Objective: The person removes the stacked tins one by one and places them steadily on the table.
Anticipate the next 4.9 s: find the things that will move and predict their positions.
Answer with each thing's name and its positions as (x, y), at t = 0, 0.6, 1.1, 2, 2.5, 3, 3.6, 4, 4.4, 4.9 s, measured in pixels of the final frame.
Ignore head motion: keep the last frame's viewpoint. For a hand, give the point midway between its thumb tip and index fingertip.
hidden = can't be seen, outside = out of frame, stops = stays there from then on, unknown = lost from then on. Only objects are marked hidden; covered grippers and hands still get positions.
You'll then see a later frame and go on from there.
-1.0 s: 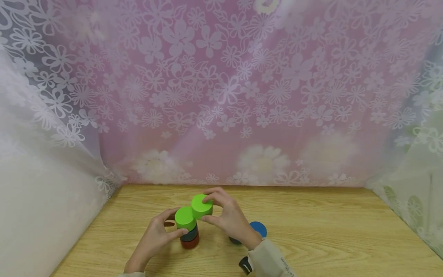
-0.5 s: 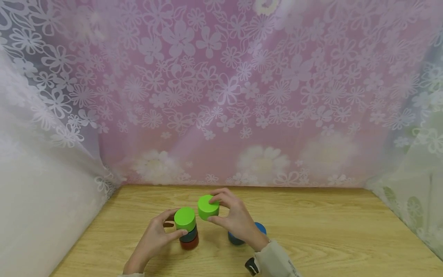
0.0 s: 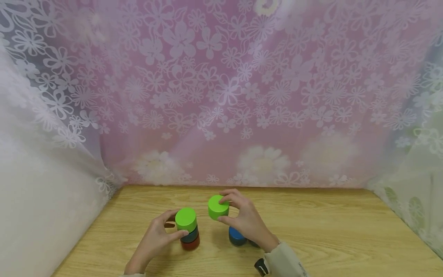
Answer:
green round tin: (218, 207) (227, 208) (235, 208) (245, 210) (252, 212) (257, 215) (266, 219) (271, 221) (275, 224) (277, 230)
right hand: (222, 211) (231, 212) (239, 212) (249, 214) (255, 217) (261, 220) (270, 224) (276, 226) (280, 229) (281, 235)

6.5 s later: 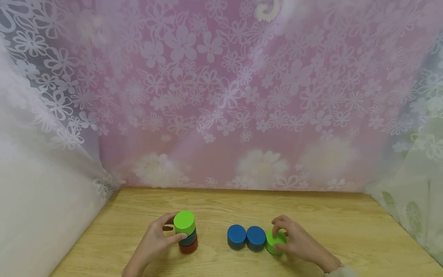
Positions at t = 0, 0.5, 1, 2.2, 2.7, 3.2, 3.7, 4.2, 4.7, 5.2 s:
left hand: (191, 222) (191, 222) (191, 221) (191, 230) stops
right hand: (277, 243) (268, 221) (257, 212) (238, 210) (229, 209) (219, 213) (210, 214) (201, 215) (192, 219) (188, 224)

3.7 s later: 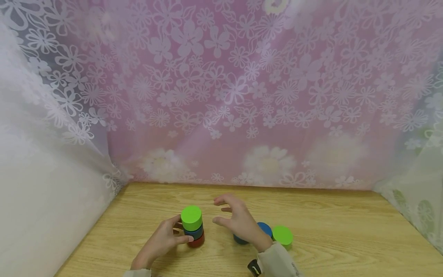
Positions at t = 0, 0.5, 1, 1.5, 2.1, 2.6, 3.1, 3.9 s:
green round tin: (192, 218) (192, 218) (192, 218) (191, 218) (193, 217) (198, 216) (204, 214) (213, 214)
right hand: (216, 210) (207, 211) (198, 215) (195, 219) (196, 218) (201, 217) (206, 215) (215, 215)

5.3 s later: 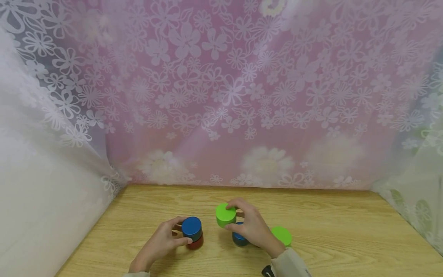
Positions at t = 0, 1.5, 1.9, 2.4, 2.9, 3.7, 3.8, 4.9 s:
green round tin: (226, 215) (246, 214) (252, 215) (259, 216) (265, 218) (278, 222) (280, 221) (294, 227)
right hand: (229, 217) (249, 218) (255, 218) (262, 219) (268, 221) (282, 224) (284, 225) (299, 230)

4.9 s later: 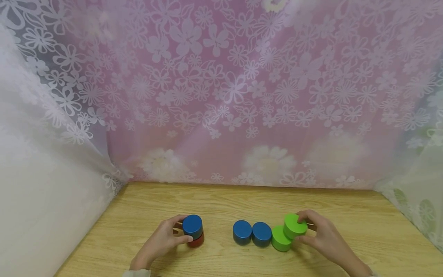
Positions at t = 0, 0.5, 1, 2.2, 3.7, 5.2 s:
green round tin: (295, 227) (299, 229) (303, 231) (298, 241) stops
left hand: (199, 227) (198, 227) (198, 227) (198, 226) (199, 231) (198, 237)
right hand: (300, 230) (304, 233) (308, 235) (304, 245) (240, 212) (202, 223)

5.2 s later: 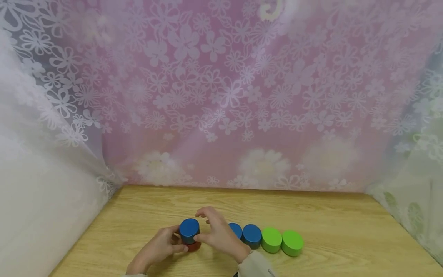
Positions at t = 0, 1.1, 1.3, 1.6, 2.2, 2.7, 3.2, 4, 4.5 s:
blue round tin: (190, 230) (190, 231) (190, 230) (195, 226) (211, 220) (224, 217) (236, 217) (251, 220) (260, 222)
right hand: (198, 226) (192, 233) (192, 234) (197, 229) (214, 222) (225, 220) (238, 219) (253, 222) (263, 223)

